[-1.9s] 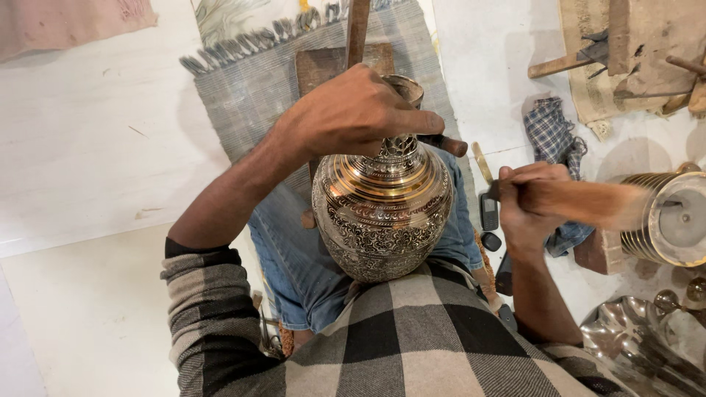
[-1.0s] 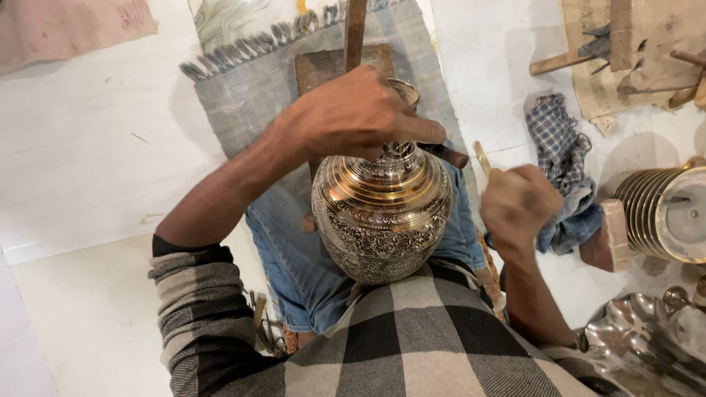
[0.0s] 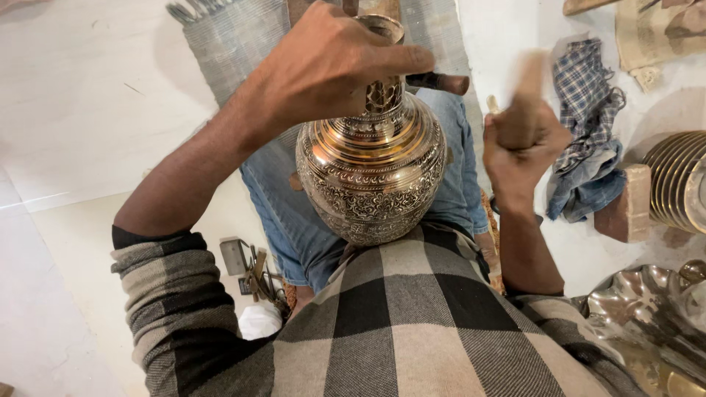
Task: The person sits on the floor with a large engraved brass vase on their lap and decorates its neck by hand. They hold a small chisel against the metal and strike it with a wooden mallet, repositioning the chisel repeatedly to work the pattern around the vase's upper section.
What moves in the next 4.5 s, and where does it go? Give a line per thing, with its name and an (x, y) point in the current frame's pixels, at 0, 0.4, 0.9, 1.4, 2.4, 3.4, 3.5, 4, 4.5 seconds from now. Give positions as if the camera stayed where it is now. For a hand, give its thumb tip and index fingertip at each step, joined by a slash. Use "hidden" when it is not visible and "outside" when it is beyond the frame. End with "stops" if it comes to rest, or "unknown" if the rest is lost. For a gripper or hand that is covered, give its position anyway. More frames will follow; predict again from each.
small dark-handled chisel: (434, 81) (428, 83) (392, 56) (396, 60) (427, 121) (421, 87) (420, 89) (416, 89) (415, 93)
wooden stick mallet: (523, 110) (501, 108) (503, 132) (484, 153) (495, 178) (476, 124) (500, 118) (514, 133) (527, 114)
left hand: (376, 57)/(435, 55) (367, 60)/(419, 58) (384, 46)/(411, 49) (359, 64)/(392, 43) (388, 96)/(424, 98) (387, 75)/(422, 65) (387, 79)/(415, 70) (370, 83)/(413, 73) (374, 75)/(415, 73)
right hand: (490, 116)/(499, 126) (485, 118)/(497, 133) (489, 144)/(498, 144) (444, 190)/(448, 189) (466, 164)/(476, 186) (462, 166)/(476, 159) (472, 156)/(490, 154) (494, 149)/(498, 140) (499, 129)/(519, 134)

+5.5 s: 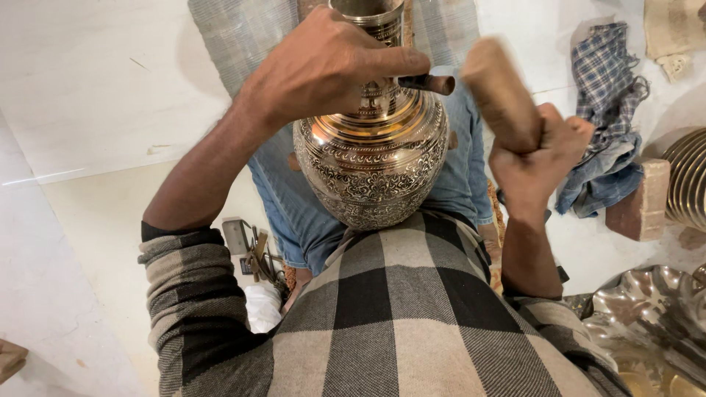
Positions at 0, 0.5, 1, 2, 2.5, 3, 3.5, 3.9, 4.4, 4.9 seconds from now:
small dark-handled chisel: (420, 82) (416, 84) (407, 65) (411, 75) (397, 55) (400, 60) (403, 62) (406, 64) (406, 66) (298, 5)
wooden stick mallet: (507, 101) (545, 127) (469, 101) (454, 113) (524, 74) (496, 60) (580, 61) (573, 66) (494, 67) (528, 78)
left hand: (376, 60)/(426, 60) (373, 61)/(427, 61) (350, 63)/(400, 46) (358, 62)/(416, 50) (345, 68)/(389, 37) (345, 77)/(393, 36) (347, 76)/(398, 39) (348, 77)/(400, 43) (351, 76)/(400, 48) (324, 23)/outside
right hand: (510, 129)/(524, 129) (505, 134)/(530, 125) (467, 142)/(482, 138) (460, 151)/(471, 145) (480, 104)/(491, 107) (513, 87)/(532, 84) (510, 95)/(516, 98) (507, 103)/(519, 101) (509, 102)/(528, 104) (485, 129)/(490, 134)

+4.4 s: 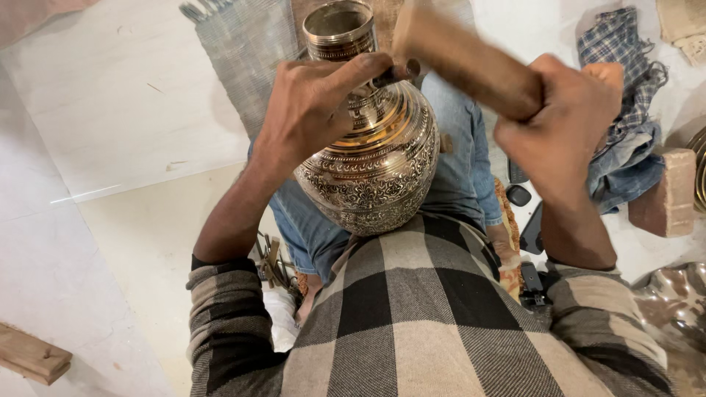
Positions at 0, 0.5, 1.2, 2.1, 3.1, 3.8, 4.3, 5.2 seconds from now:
small dark-handled chisel: (392, 75) (277, 29) (365, 56) (391, 75) (357, 67) (359, 68) (356, 75) (340, 70)
wooden stick mallet: (482, 68) (523, 76) (458, 100) (548, 68) (435, 29) (446, 21) (384, 31) (380, 44)
left hand: (341, 88)/(383, 59) (305, 42)/(291, 12) (337, 74)/(353, 45) (338, 100)/(380, 58) (326, 95)/(336, 59) (326, 107)/(343, 54) (322, 112)/(342, 61) (322, 93)/(344, 65)
right hand: (500, 103)/(519, 103) (482, 129)/(488, 135) (460, 159)/(475, 141) (479, 106)/(489, 98) (481, 66)/(500, 44) (476, 66)/(490, 38) (473, 65)/(489, 44) (466, 87)/(474, 65)

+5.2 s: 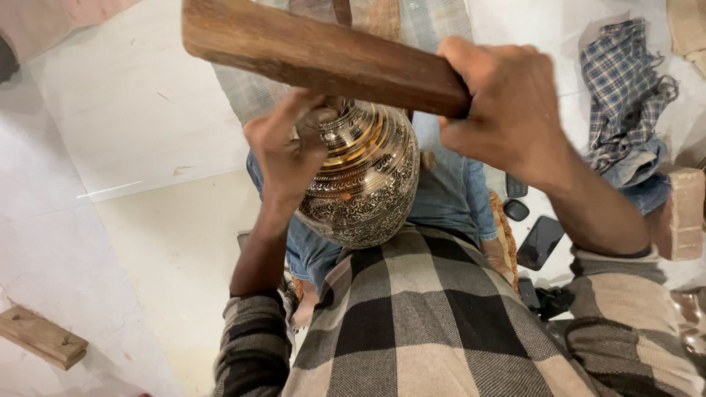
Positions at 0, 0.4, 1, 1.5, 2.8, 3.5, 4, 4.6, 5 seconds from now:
small dark-handled chisel: (321, 90) (311, 88) (320, 87) (326, 87) hidden (337, 87) (345, 75) (339, 83) (277, 49)
wooden stick mallet: (359, 66) (400, 62) (352, 60) (319, 41) (345, 62) (356, 47) (394, 26) (359, 49) (416, 23)
left hand: (305, 112)/(322, 87) (308, 95)/(307, 71) (312, 98)/(314, 69) (305, 103)/(304, 67) (309, 99)/(325, 72) (311, 97)/(323, 64) (315, 92)/(332, 65) (315, 90)/(328, 62) (302, 70)/(286, 46)
right hand: (445, 108)/(451, 88) (413, 130)/(434, 108) (449, 91)/(448, 48) (446, 87)/(456, 57) (445, 95)/(460, 72) (447, 96)/(456, 68) (446, 97)/(451, 71) (448, 77)/(458, 46) (436, 94)/(448, 75)

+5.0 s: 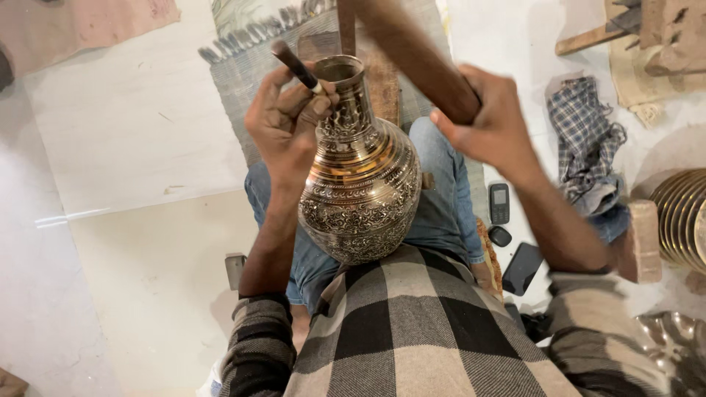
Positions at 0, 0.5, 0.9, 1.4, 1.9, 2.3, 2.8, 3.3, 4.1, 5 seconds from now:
small dark-handled chisel: (301, 72) (398, 101) (409, 108) (410, 111) (412, 114) (411, 116) (409, 121) (409, 124) (404, 133) (396, 127)
wooden stick mallet: (419, 61) (469, 163) (457, 152) (504, 157) (486, 142) (475, 149) (498, 162) (493, 179) (499, 185) (465, 164)
left hand: (321, 92)/(309, 69) (353, 98)/(394, 81) (362, 91)/(407, 87) (357, 100)/(408, 90) (360, 100)/(399, 97) (368, 99)/(396, 102) (368, 97)/(404, 104) (372, 96)/(406, 104) (377, 102)/(398, 114) (353, 113)/(398, 107)
right hand: (436, 121)/(446, 106) (454, 195)/(464, 190) (446, 185)/(460, 181) (469, 167)/(474, 169) (469, 172)/(473, 170) (461, 173)/(466, 170) (460, 172)/(463, 177) (458, 176)/(481, 166) (453, 177)/(458, 175) (444, 187)/(454, 190)

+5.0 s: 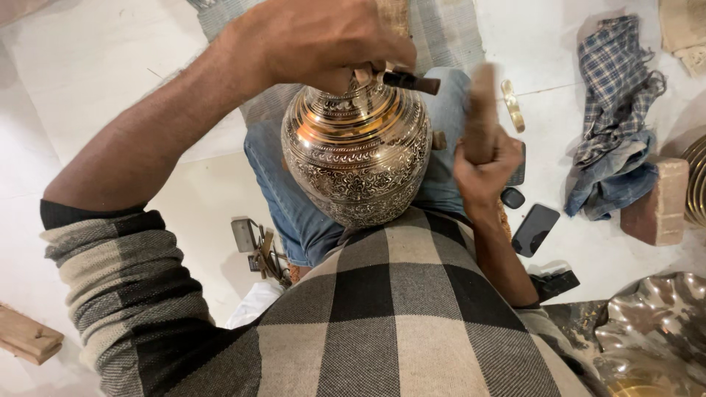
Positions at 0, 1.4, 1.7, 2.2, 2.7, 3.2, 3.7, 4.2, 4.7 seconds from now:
small dark-handled chisel: (406, 81) (395, 61) (392, 54) (388, 63) (389, 66) (390, 68) (389, 70) (392, 72) (393, 65)
wooden stick mallet: (480, 121) (448, 113) (441, 100) (482, 77) (520, 86) (450, 97) (459, 103) (513, 104) (447, 105)
left hand: (357, 65)/(408, 56) (353, 47)/(398, 45) (336, 56)/(371, 45) (332, 72)/(374, 45) (330, 78)/(372, 49) (339, 74)/(377, 47) (336, 75)/(377, 50) (344, 72)/(385, 52) (348, 53)/(383, 53)
right hand: (456, 147)/(467, 150) (441, 153)/(445, 144) (442, 143)/(453, 134) (468, 111)/(474, 109) (451, 107)/(470, 125) (446, 115)/(456, 113) (437, 126)/(448, 122) (444, 122)/(452, 121) (458, 141)/(465, 126)

